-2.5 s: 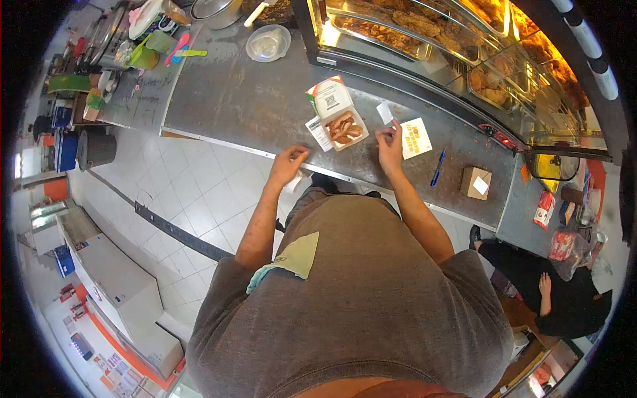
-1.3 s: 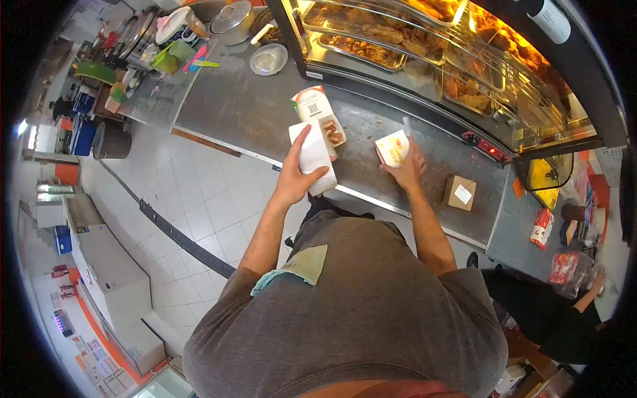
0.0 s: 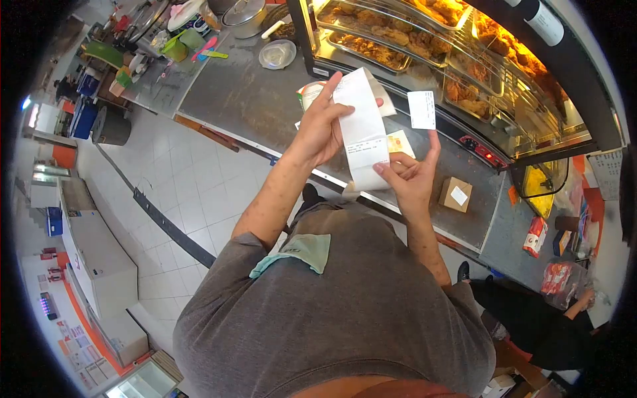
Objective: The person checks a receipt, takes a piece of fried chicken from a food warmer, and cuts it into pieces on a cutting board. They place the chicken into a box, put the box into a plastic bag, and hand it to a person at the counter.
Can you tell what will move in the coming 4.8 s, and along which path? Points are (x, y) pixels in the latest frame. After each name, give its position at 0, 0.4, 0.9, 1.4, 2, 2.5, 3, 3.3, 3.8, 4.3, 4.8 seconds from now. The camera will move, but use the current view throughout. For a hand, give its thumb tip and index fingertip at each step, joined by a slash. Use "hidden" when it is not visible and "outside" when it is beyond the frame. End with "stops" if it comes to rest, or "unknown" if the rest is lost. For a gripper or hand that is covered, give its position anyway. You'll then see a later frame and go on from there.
long white receipt strip: (362, 129) (379, 151) (365, 137) (376, 144) (353, 139) (260, 138) (255, 139) (278, 147) (338, 200) (346, 209) (347, 211)
small white order sticker: (422, 109) (432, 113) (415, 135) (419, 146) (429, 147) (401, 123) (405, 124) (408, 124) (391, 119) (402, 127) (411, 131)
white takeout box with orange lettering: (400, 145) (400, 145) (400, 145) (400, 145) (400, 145) (390, 146) (383, 148) (378, 151) (361, 165) (374, 178) (380, 178)
left hand: (350, 107)/(340, 76) (371, 166)/(354, 97) (348, 119)/(324, 60) (359, 121)/(340, 55) (338, 117)/(334, 64) (245, 139)/(247, 112) (244, 129)/(249, 116) (275, 135)/(282, 131) (364, 193)/(369, 164) (373, 207)/(380, 171) (374, 209)/(384, 171)
right hand: (380, 166)/(424, 129) (393, 163)/(439, 134) (382, 194)/(422, 152) (387, 202)/(425, 163) (401, 190)/(437, 160) (381, 159)/(408, 131) (384, 159)/(412, 133) (384, 163)/(414, 135) (376, 191)/(401, 133) (386, 207)/(411, 145) (389, 207)/(419, 146)

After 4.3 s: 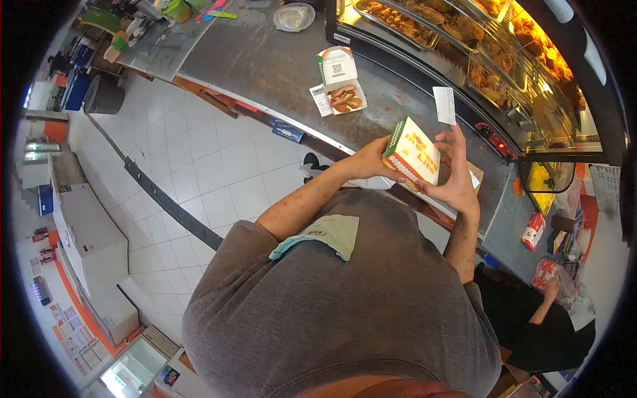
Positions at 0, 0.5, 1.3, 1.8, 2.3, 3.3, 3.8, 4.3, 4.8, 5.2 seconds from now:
long white receipt strip: (372, 183) (374, 185) (375, 123) (399, 101) (396, 67) (473, 99) (483, 127) (398, 136) (346, 202) (353, 252)
small white order sticker: (444, 104) (452, 109) (430, 114) (461, 84) (442, 69) (486, 121) (487, 153) (419, 178) (365, 230) (367, 263)
left hand: (403, 183)/(410, 146) (405, 185)/(415, 146) (342, 116)/(373, 97) (369, 102)/(396, 78) (382, 55)/(393, 12) (485, 72)/(493, 41) (503, 113)/(519, 72) (392, 123)/(427, 44) (328, 200)/(369, 124) (335, 272)/(385, 226)
right hand: (420, 184)/(450, 123) (422, 184)/(457, 126) (406, 152)/(436, 123) (410, 120)/(458, 103) (395, 109)/(443, 89) (450, 164)/(484, 137) (450, 185)/(484, 167) (369, 207)/(418, 183) (317, 254)/(366, 238) (320, 277)/(368, 269)

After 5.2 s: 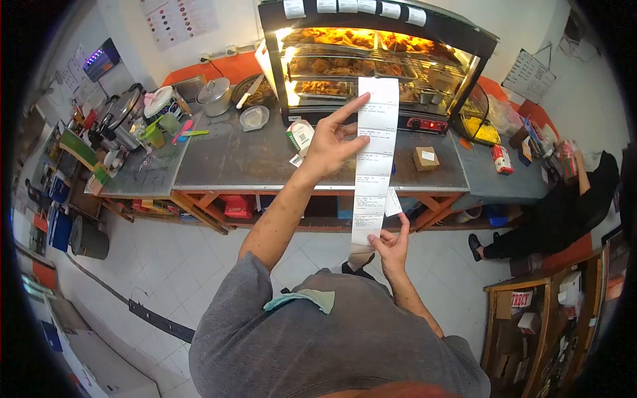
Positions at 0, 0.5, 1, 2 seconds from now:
long white receipt strip: (374, 164) (422, 181) (495, 194) (511, 149)
small white order sticker: (392, 202) (432, 220) (490, 229) (512, 185)
left hand: (368, 140)/(367, 96) (426, 157)/(429, 110) (505, 176)/(513, 142) (517, 127)/(515, 100)
right hand: (370, 235)/(397, 212) (408, 250)/(435, 229) (472, 253)/(490, 239) (500, 196)/(512, 188)

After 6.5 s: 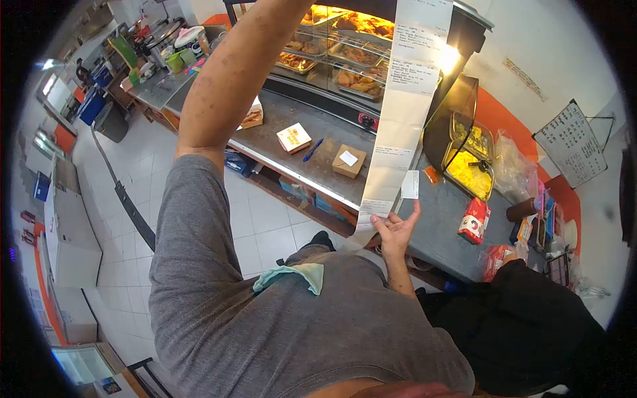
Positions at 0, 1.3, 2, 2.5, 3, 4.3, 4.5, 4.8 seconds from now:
long white receipt strip: hidden hidden (393, 211) (324, 198) (250, 196) (294, 113) (355, 135) (450, 132)
small white order sticker: hidden hidden (440, 147) (408, 152) (372, 141) (332, 56) (467, 85) (447, 144)

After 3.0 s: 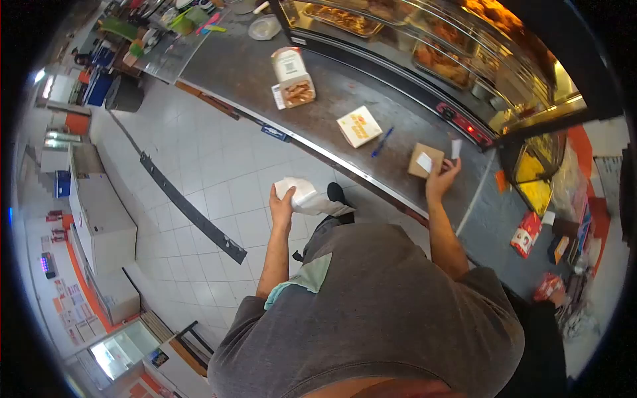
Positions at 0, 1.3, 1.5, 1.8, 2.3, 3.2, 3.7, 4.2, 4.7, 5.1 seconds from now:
long white receipt strip: (307, 197) (370, 112) (447, 155) (543, 175) (491, 203) stops
small white order sticker: (456, 148) (455, 66) (596, 213) (544, 215) (493, 216) (462, 35) (509, 69) (417, 19) (424, 20) (424, 20)
left hand: (294, 188)/(285, 180) (316, 96)/(314, 75) (374, 137)/(387, 114) (512, 160)/(510, 158) (524, 166)/(524, 162) (118, 37)/outside (154, 56)/(185, 12) (282, 79)/(290, 86) (267, 98)/(275, 102) (191, 103)/(198, 104)
right hand: (432, 160)/(455, 156) (414, 92)/(462, 90) (562, 182)/(585, 223) (587, 251)/(587, 298) (479, 216)/(494, 223) (424, 35)/(466, 48) (488, 59)/(506, 81) (416, 21)/(429, 24) (407, 34)/(437, 40) (283, 62)/(291, 58)

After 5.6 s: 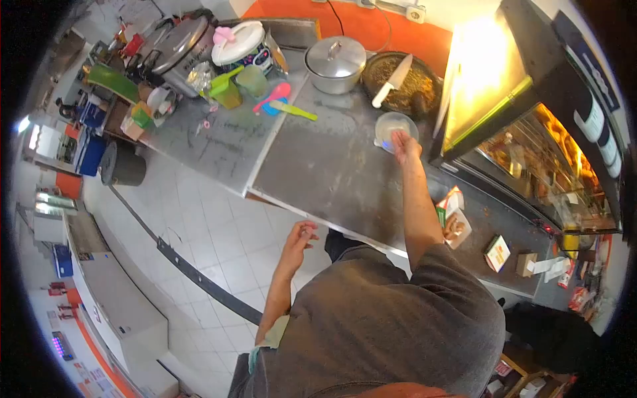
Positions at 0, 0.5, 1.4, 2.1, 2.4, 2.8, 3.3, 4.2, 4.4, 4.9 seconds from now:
open takeout box with QR code: (453, 218) (453, 218) (453, 218) (452, 213) (442, 199) stops
bunch of fried chicken pieces: (455, 229) (455, 229) (456, 228) (477, 253) (460, 326) (432, 335) hidden hidden hidden hidden
left hand: (308, 228)/(312, 225) (316, 174)/(307, 162) (393, 254)/(397, 243) (389, 286)/(392, 282) (421, 286)/(419, 282) (450, 270)/(444, 263) (442, 278)/(446, 275) (493, 188)/(490, 167) (506, 175)/(498, 155) (475, 65)/(455, 47)
right hand: (404, 132)/(400, 129) (346, 119)/(341, 113) (454, 215)/(457, 219) (480, 241)/(481, 236) (463, 320)/(464, 316) (434, 332)/(434, 329) (460, 257)/(456, 254) (462, 305)/(463, 303) (482, 298)/(483, 297) (483, 213)/(486, 210)

